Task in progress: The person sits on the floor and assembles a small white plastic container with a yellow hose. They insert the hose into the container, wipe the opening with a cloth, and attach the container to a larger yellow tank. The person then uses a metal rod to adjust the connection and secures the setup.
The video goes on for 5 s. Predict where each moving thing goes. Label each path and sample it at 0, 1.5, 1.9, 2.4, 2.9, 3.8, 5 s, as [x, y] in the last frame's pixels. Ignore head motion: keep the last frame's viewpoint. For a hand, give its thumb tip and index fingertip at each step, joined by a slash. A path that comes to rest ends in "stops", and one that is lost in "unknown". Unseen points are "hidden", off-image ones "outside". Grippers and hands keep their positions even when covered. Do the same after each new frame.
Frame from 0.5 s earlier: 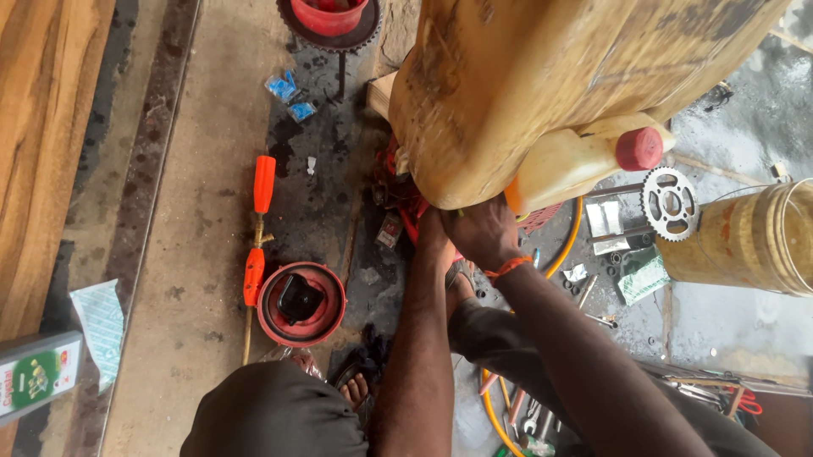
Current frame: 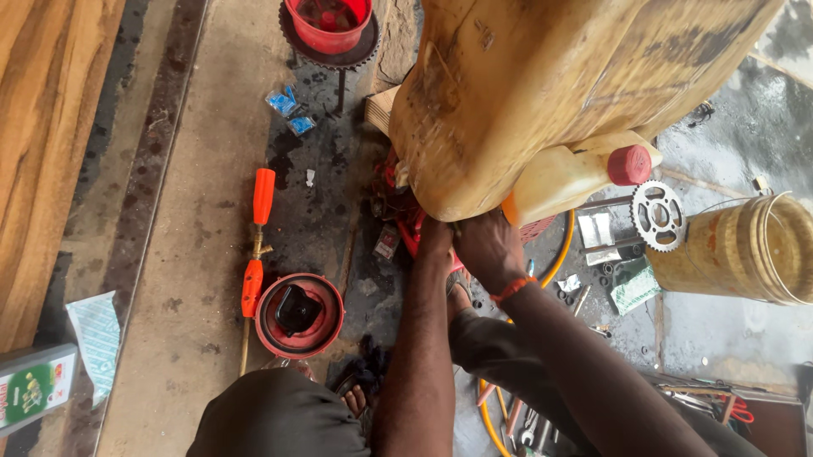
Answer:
left hand: [446, 182]/[457, 180] [455, 174]/[474, 175] [454, 173]/[467, 172] [451, 170]/[477, 166] [456, 168]/[470, 162] [449, 200]/[445, 206] [427, 215]/[423, 215]
right hand: [457, 224]/[462, 209] [457, 228]/[461, 219] [459, 228]/[462, 212] [459, 222]/[462, 208] [457, 222]/[463, 204] [516, 222]/[516, 213] [481, 241]/[493, 217]

